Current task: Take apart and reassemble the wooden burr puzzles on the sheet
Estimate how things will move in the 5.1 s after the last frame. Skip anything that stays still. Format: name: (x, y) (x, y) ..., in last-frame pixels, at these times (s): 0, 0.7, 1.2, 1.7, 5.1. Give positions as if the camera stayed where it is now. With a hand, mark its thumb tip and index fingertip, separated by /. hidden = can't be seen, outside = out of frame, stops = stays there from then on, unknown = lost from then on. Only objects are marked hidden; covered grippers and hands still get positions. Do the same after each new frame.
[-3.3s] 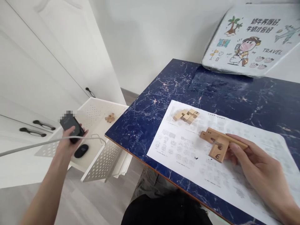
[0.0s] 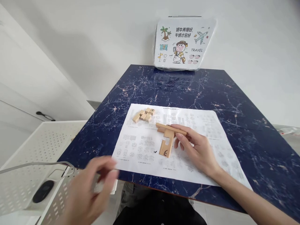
large flat-slat wooden burr puzzle: (168, 136) (164, 137) (164, 138) (162, 139) (168, 135)
left hand: (102, 183)/(101, 168) (163, 147)/(161, 160) (161, 147)/(159, 160) (161, 145)/(161, 159) (50, 205)/outside
right hand: (177, 134)/(170, 127) (173, 141)/(165, 131) (174, 143)/(166, 133) (168, 149)/(160, 138) (175, 138)/(170, 130)

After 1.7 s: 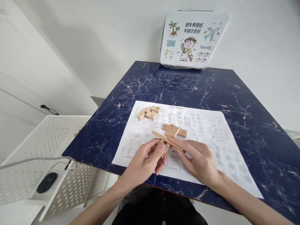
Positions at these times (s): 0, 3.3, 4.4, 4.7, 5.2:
large flat-slat wooden burr puzzle: (169, 137) (174, 133) (168, 115) (169, 120) (172, 117)
left hand: (168, 143)/(167, 157) (55, 198)/(46, 217) (163, 110)/(168, 113) (167, 112)/(168, 120) (164, 110)/(165, 116)
right hand: (174, 148)/(167, 136) (182, 137)/(177, 128) (179, 125)/(182, 126) (197, 109)/(190, 118) (190, 119)/(188, 129)

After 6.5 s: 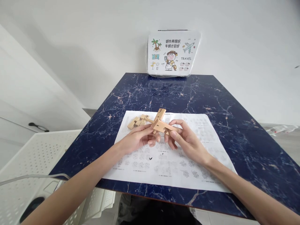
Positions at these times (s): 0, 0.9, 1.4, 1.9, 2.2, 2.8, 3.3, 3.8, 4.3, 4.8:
large flat-slat wooden burr puzzle: (160, 124) (162, 136) (164, 137) (176, 122) (209, 115) (213, 116) stops
small pale block wooden burr puzzle: (138, 121) (138, 121) (138, 121) (138, 121) (138, 121) (141, 120) (150, 122) (155, 126) (158, 121) (159, 124)
left hand: (157, 127)/(161, 133) (162, 146)/(163, 155) (164, 149)/(167, 159) (161, 149)/(170, 155) (156, 137)/(159, 143) (148, 128)/(144, 111) (162, 131)/(158, 118) (152, 137)/(154, 120) (152, 122)/(154, 110) (154, 120)/(160, 120)
right hand: (171, 131)/(170, 127) (166, 137)/(165, 140) (170, 133)/(166, 138) (181, 122)/(176, 126) (216, 113)/(211, 120) (202, 157)/(195, 153) (199, 127)/(196, 131) (164, 138)/(164, 118) (170, 125)/(176, 113) (167, 134)/(172, 115)

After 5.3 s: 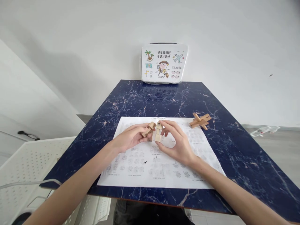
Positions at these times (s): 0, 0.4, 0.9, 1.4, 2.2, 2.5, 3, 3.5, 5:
small pale block wooden burr puzzle: (153, 131) (154, 132) (155, 136) (156, 135) (157, 135) (156, 137) (157, 138) (158, 136) (156, 134)
left hand: (151, 130)/(157, 130) (154, 132)/(157, 135) (158, 135)/(155, 144) (159, 137)/(155, 146) (158, 137)/(156, 146) (158, 138)/(156, 148) (158, 142)/(150, 151) (162, 141)/(153, 148) (153, 128)/(152, 131)
right hand: (159, 140)/(159, 121) (159, 141)/(159, 122) (160, 143)/(156, 126) (162, 142)/(154, 128) (160, 144)/(155, 127) (161, 145)/(152, 131) (159, 146)/(154, 129) (157, 145)/(156, 127) (160, 134)/(157, 128)

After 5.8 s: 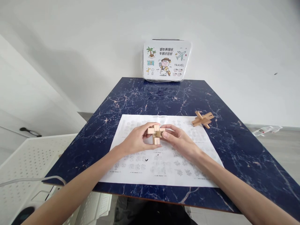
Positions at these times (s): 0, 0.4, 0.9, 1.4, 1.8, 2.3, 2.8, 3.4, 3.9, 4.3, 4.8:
small pale block wooden burr puzzle: (157, 133) (157, 134) (158, 136) (168, 119) (187, 116) stops
left hand: (162, 147)/(160, 126) (162, 147)/(162, 126) (162, 150)/(164, 127) (158, 133)/(157, 114) (157, 136)/(159, 133) (156, 140)/(154, 143) stops
right hand: (162, 132)/(160, 129) (161, 134)/(159, 129) (163, 134)/(162, 141) (170, 121)/(168, 128) (167, 124)/(168, 128) (159, 133)/(161, 140) stops

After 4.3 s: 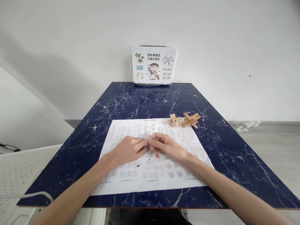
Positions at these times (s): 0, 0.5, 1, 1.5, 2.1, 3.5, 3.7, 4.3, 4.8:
large flat-slat wooden burr puzzle: (191, 121) (191, 121) (191, 121) (191, 121) (192, 119) (150, 146) (149, 145) (146, 143) (144, 147)
left hand: (147, 145)/(145, 150) (146, 146)/(145, 150) (146, 145)/(144, 150) (147, 146)/(149, 147) (147, 146)/(149, 147) (153, 168)/(157, 132) (153, 165)/(155, 133) (151, 166)/(150, 130) (152, 164)/(149, 134)
right hand: (147, 140)/(152, 147) (147, 140)/(152, 147) (148, 140)/(152, 146) (160, 125)/(159, 137) (196, 116)/(192, 124) (154, 146)/(166, 166) (154, 144)/(165, 163) (153, 143)/(164, 161) (150, 146)/(160, 158)

